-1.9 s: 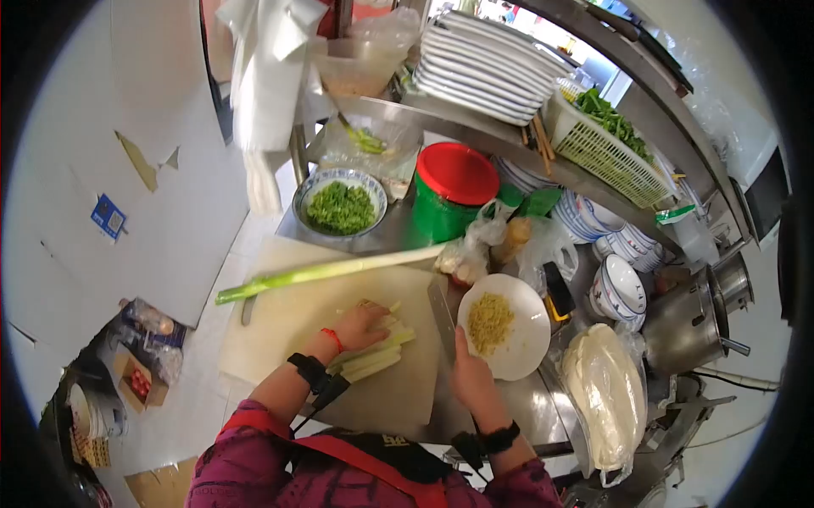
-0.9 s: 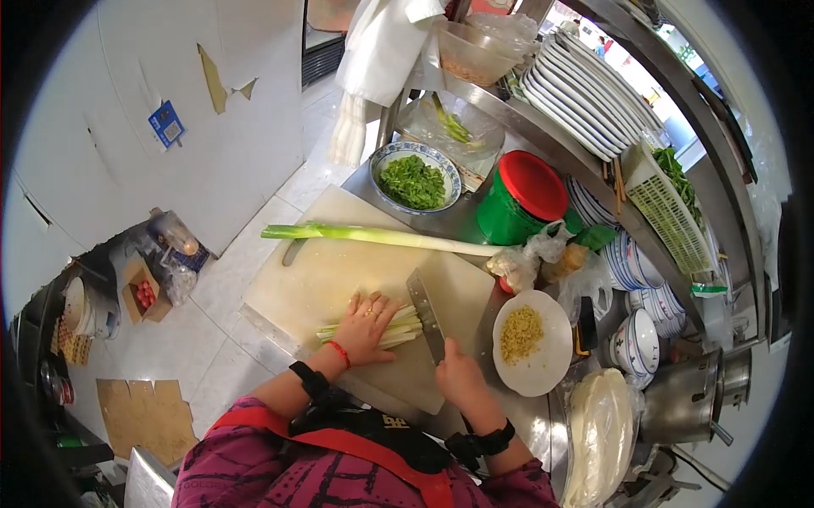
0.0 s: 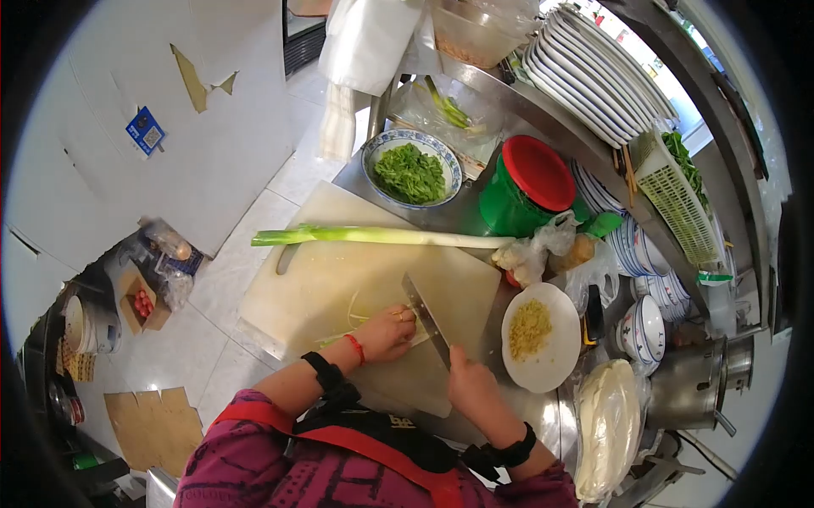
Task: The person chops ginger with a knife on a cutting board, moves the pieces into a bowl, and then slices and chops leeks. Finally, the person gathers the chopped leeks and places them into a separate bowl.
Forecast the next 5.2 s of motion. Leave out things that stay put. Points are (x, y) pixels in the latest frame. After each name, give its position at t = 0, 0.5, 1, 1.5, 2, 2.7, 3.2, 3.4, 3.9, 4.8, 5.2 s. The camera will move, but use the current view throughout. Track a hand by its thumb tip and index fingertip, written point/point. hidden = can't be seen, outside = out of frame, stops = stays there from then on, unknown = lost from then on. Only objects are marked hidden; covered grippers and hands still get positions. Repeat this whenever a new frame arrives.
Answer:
steel cleaver: (424, 312) (419, 313) (435, 309) (430, 314) (410, 305) (412, 310) (417, 313) (418, 311) (409, 319) stops
right hand: (454, 370)/(458, 350) (453, 364)/(455, 353) (463, 366)/(471, 358) (460, 371)/(467, 363) (447, 364)/(446, 355) (446, 360)/(448, 353) (441, 361)/(449, 352) (444, 359)/(451, 349) (453, 377)/(457, 370) (442, 369)/(442, 359) (436, 366)/(441, 357)

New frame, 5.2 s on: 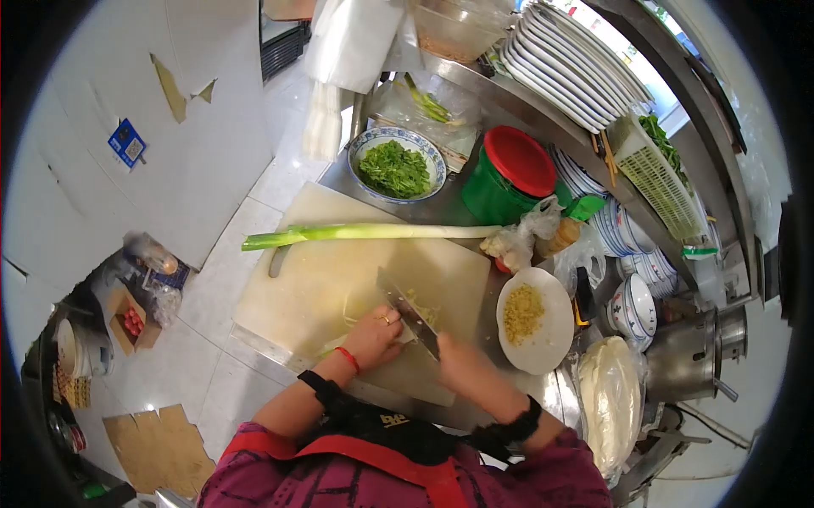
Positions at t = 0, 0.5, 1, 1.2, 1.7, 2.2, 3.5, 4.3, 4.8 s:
steel cleaver: (406, 307) (393, 299) (398, 316) (385, 307) (395, 318) (395, 314) (389, 314) (385, 317) (382, 312)
right hand: (438, 354)/(441, 345) (423, 346)/(429, 338) (447, 365)/(446, 353) (436, 354)/(433, 345) (438, 360)/(438, 350) (438, 360)/(435, 349) (433, 362)/(436, 352) (428, 363)/(427, 354) (420, 358)/(421, 348)

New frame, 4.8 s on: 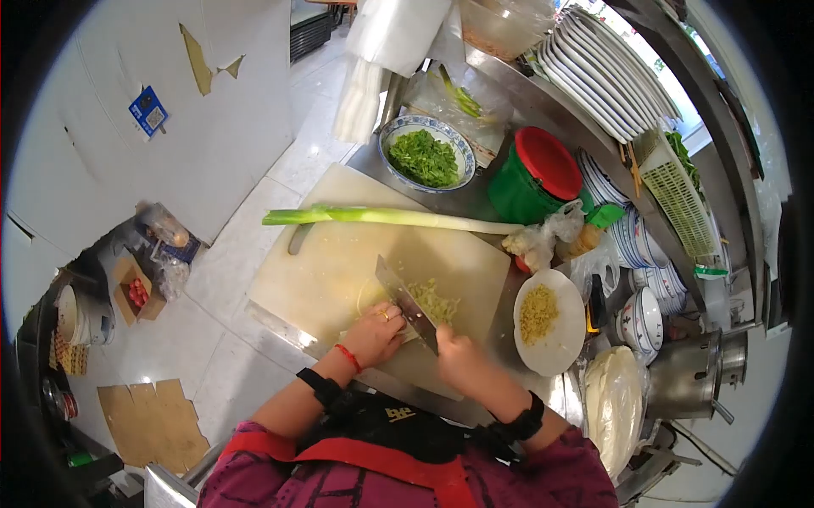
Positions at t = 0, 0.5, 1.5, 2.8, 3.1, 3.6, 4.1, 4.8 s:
steel cleaver: (404, 298) (394, 288) (394, 293) (388, 290) (395, 296) (430, 305) (440, 309) (417, 285)
bunch of split leek strips: (382, 326) (381, 323) (379, 320) (378, 317) (377, 322) (382, 322) (391, 319) (404, 316)
left hand: (403, 337)/(402, 327) (395, 348)/(396, 326) (393, 340)/(394, 335) (391, 343)/(392, 337) (398, 348)/(397, 336) (397, 344)/(399, 329) (398, 357)/(406, 320) (409, 335)/(389, 299)
right hand: (439, 348)/(442, 338) (426, 346)/(427, 333) (431, 350)/(432, 339) (423, 352)/(424, 344) (420, 344)/(423, 340) (447, 359)/(442, 353) (447, 359)/(440, 358) (448, 337)/(444, 323)

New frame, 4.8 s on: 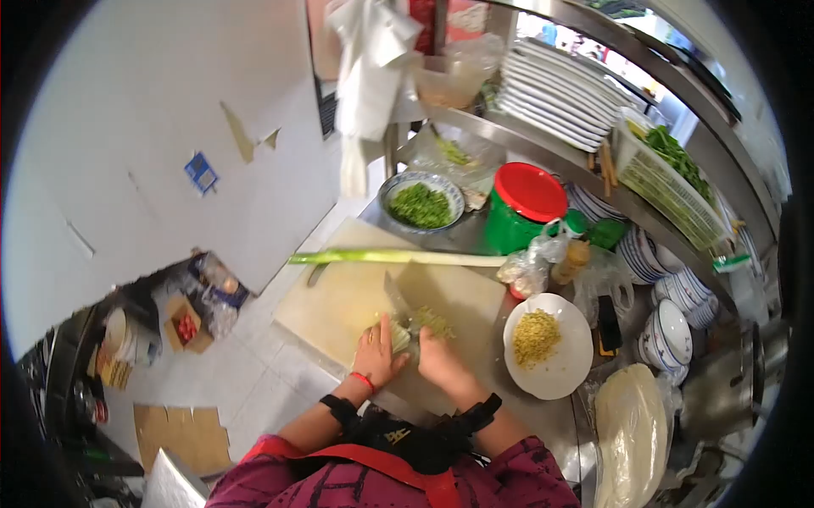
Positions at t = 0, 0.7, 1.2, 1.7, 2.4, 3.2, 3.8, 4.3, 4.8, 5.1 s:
steel cleaver: (399, 305) (391, 315) (392, 310) (383, 310) (386, 310) (388, 309) (384, 317) (385, 317) (387, 319) (385, 309)
left hand: (398, 351)/(379, 319) (393, 344)/(390, 341) stops

